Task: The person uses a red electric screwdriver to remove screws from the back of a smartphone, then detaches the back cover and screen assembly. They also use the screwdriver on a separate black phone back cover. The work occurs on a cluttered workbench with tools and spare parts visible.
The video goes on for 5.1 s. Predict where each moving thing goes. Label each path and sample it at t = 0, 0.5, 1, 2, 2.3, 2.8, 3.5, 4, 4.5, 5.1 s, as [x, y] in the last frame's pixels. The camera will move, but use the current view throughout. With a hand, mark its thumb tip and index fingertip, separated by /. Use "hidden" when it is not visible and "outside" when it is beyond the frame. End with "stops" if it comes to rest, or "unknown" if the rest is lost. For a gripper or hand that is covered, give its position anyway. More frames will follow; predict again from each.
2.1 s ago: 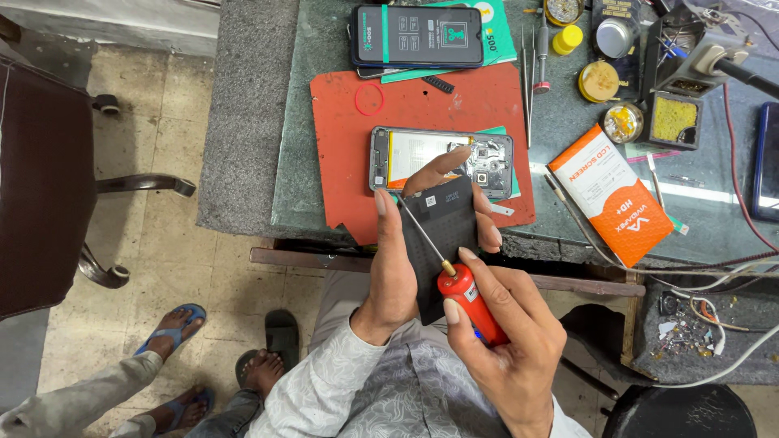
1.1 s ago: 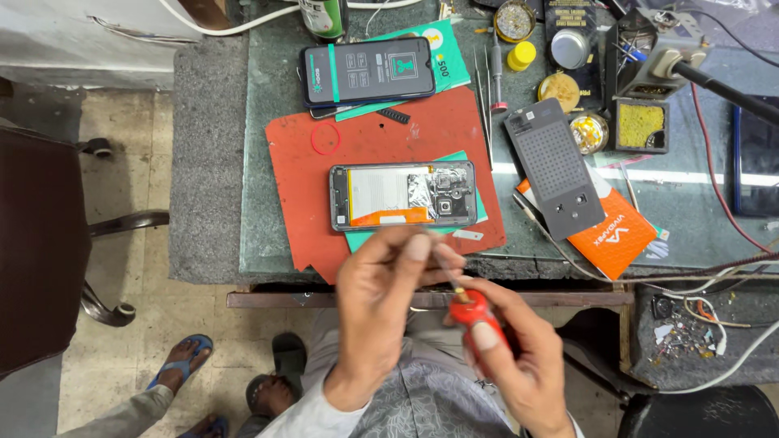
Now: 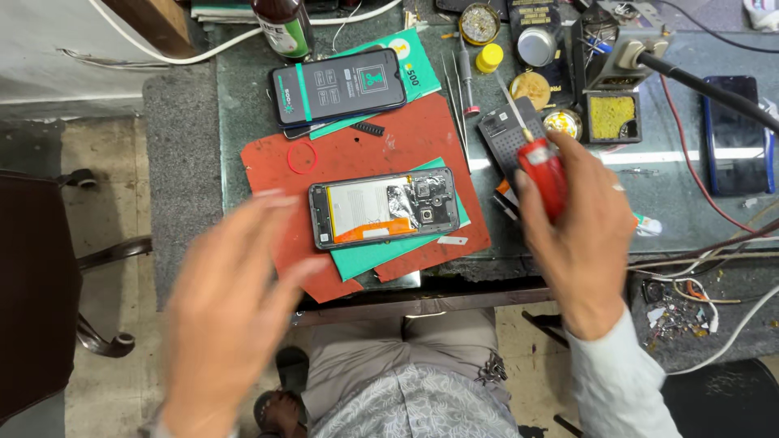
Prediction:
red electric screwdriver: [543, 174] [480, 199] stops
opened smartphone with attached screen assembly: [383, 208] [400, 204] [446, 209] [388, 188] [395, 188] [400, 185] [420, 183] [422, 190] [409, 198] [399, 202]
left hand: [311, 265]/[276, 204] [379, 227]/[386, 181] [384, 196]/[406, 178] [407, 242]/[336, 141] [414, 243]/[339, 127] [419, 237]/[343, 122] [426, 234]/[353, 153] [429, 243]/[357, 136] [335, 256]/[332, 119] [300, 251]/[325, 106]
right hand: [523, 178]/[555, 138] [448, 242]/[457, 168] [451, 278]/[415, 143] [405, 271]/[359, 134] [415, 275]/[367, 138] [420, 265]/[370, 129] [443, 264]/[404, 133] [445, 269]/[410, 140] [430, 280]/[397, 145] [422, 268]/[407, 136]

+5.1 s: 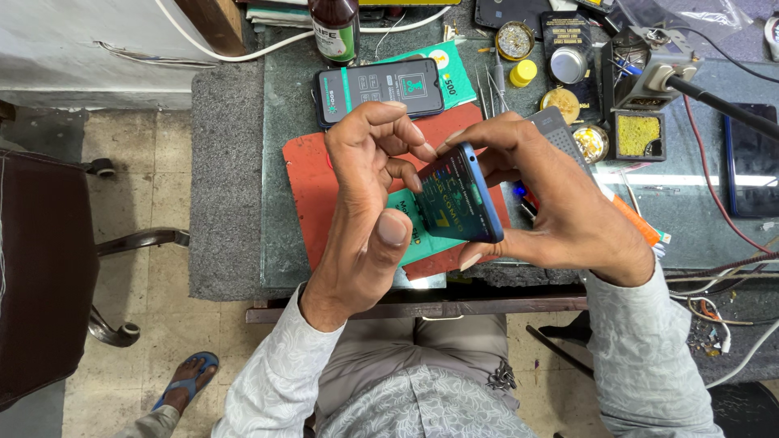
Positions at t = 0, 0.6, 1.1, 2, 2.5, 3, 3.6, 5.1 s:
red electric screwdriver: [528, 200] [528, 200] [528, 200] [528, 200] [528, 200] [528, 200] [597, 182] [593, 281]
opened smartphone with attached screen assembly: [458, 197] [454, 203] [456, 198] [461, 189] [447, 202] [449, 212] stops
left hand: [391, 229]/[393, 107] [452, 190]/[412, 93] [446, 166]/[424, 120] [468, 254]/[433, 150] [394, 262]/[342, 129] [401, 252]/[351, 141] [407, 253]/[349, 146] [402, 254]/[395, 166]
right hand: [466, 262]/[462, 139] [467, 248]/[453, 140] [462, 257]/[451, 140] [468, 255]/[466, 132] [474, 243]/[499, 142] [560, 189]/[592, 161] [613, 178]/[599, 160] [583, 303]/[580, 247]

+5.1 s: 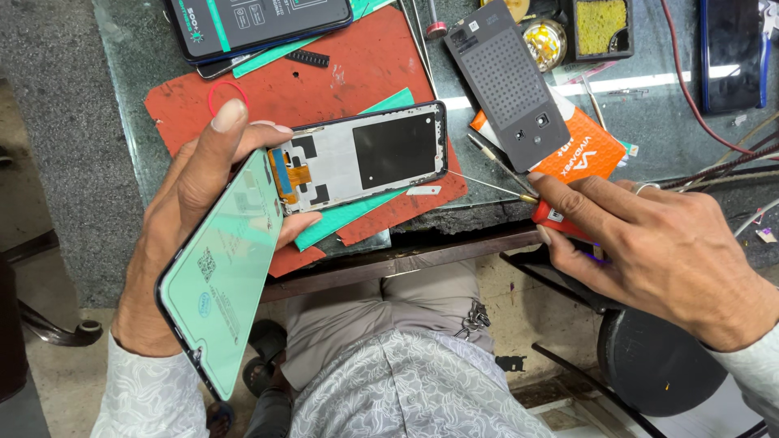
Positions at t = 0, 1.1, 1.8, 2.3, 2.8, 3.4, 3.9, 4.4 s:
red electric screwdriver: [565, 221] [559, 217] [549, 222] [527, 227] [493, 233] [469, 229] [501, 200] [497, 195]
opened smartphone with attached screen assembly: [359, 157] [365, 165] [369, 164] [365, 166] [355, 169] [348, 169] [356, 165] [361, 161]
left hand: [317, 221]/[236, 93] [319, 223]/[259, 125] [322, 215]/[261, 119] [323, 217]/[258, 116] [315, 228]/[246, 126] [311, 228]/[239, 128] [315, 225]/[254, 115] [317, 224]/[260, 103]
right hand: [553, 242]/[545, 174] [553, 232]/[532, 171] [537, 239]/[514, 184] [517, 244]/[494, 186] [493, 247]/[472, 191] [481, 240]/[448, 186] [506, 216]/[462, 169] [504, 209]/[463, 169]

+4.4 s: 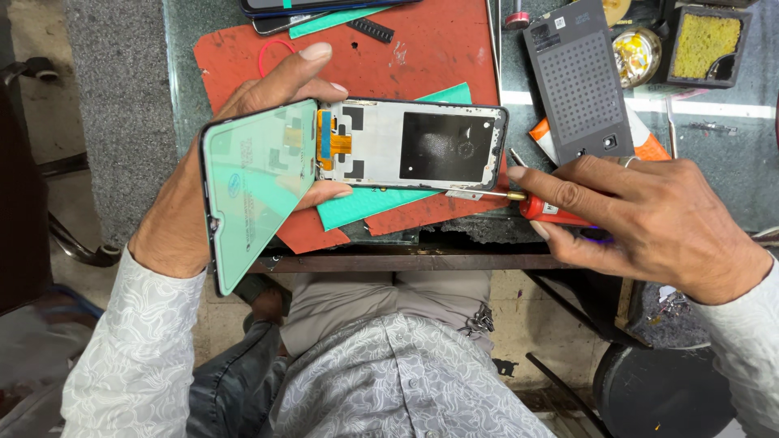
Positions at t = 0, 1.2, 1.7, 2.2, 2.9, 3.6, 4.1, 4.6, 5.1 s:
red electric screwdriver: [555, 212] [540, 219] [524, 220] [505, 225] [478, 232] [562, 264] [565, 284] [519, 294] [454, 335]
opened smartphone with attached screen assembly: [411, 145] [411, 143] [408, 143] [402, 144] [400, 144] [402, 150] [433, 151] [422, 161] [416, 158]
left hand: [349, 202]/[318, 59] [345, 202]/[318, 46] [346, 200]/[317, 45] [343, 206]/[312, 42] [340, 208]/[308, 42] [377, 229]/[358, 70] [428, 216]/[425, 94] [434, 227]/[417, 145] [365, 269]/[366, 259]
right hand: [548, 224]/[515, 173] [538, 234]/[503, 177] [517, 236]/[488, 174] [502, 241]/[470, 176] [473, 249]/[445, 178] [569, 248]/[573, 200] [575, 275]/[576, 229] [513, 295]/[513, 244] [428, 344]/[435, 276]

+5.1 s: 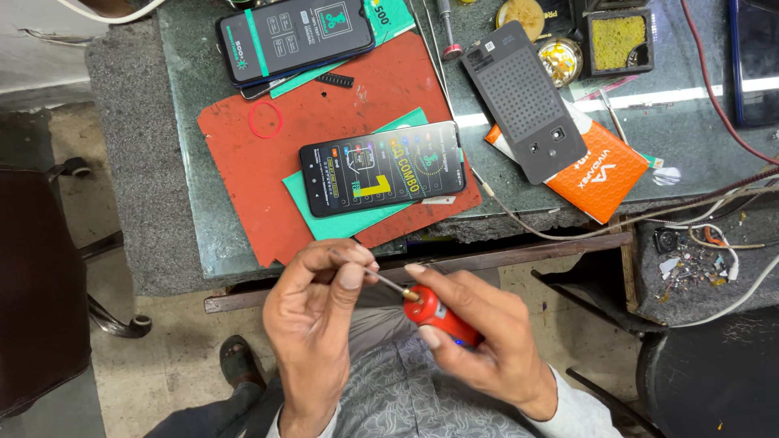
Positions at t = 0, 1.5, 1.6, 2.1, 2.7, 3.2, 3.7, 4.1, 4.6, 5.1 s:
red electric screwdriver: [443, 319] [540, 237] [539, 234] [542, 222] [548, 235] [542, 238] [512, 210] [514, 209] [506, 164] [457, 216]
opened smartphone with attached screen assembly: [382, 168] [390, 156] [393, 155] [402, 145] [406, 150] [396, 158] [387, 164] [383, 163] [368, 165] [365, 171]
left hand: [353, 268]/[354, 261] [401, 206]/[387, 97] [403, 203]/[392, 91] [412, 202]/[396, 54] [400, 201]/[401, 39] [398, 210]/[393, 44] [391, 213]/[391, 67] [388, 215]/[384, 74] [338, 206]/[324, 126] [284, 126]/[281, 87]
right hand: [423, 332]/[417, 267] [551, 225]/[539, 187] [549, 223]/[537, 186] [546, 215]/[533, 179] [554, 229]/[539, 191] [549, 225]/[531, 190] [516, 180]/[489, 160] [524, 169]/[483, 152] [455, 197]/[478, 123] [418, 240]/[449, 174]

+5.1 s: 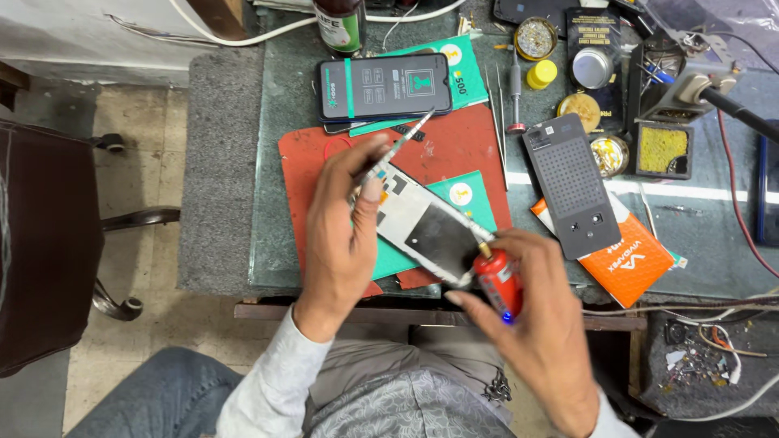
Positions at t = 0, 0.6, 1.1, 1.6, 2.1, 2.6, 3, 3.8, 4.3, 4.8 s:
red electric screwdriver: [499, 283] [476, 275] [467, 260] [501, 200] [506, 180] [496, 167] [502, 166] [523, 182] [531, 195] [542, 215]
opened smartphone with attached screen assembly: [426, 226] [406, 239] [402, 236] [407, 235] [409, 235] [408, 235] [411, 237] stops
left hand: [374, 179]/[374, 144] [367, 178]/[345, 151] [364, 178]/[331, 143] [362, 174]/[329, 163] [361, 174]/[324, 164] [362, 181]/[301, 130] [386, 193]/[365, 145] [389, 193]/[365, 148] [368, 185]/[375, 161] [389, 198]/[374, 163]
right hand: [458, 297]/[499, 244] [455, 276]/[473, 228] [444, 261]/[461, 216] [486, 224]/[478, 165] [505, 194]/[479, 141] [497, 178]/[471, 133] [511, 191]/[480, 133] [528, 209]/[497, 153] [534, 214]/[506, 167] [544, 238]/[521, 179]

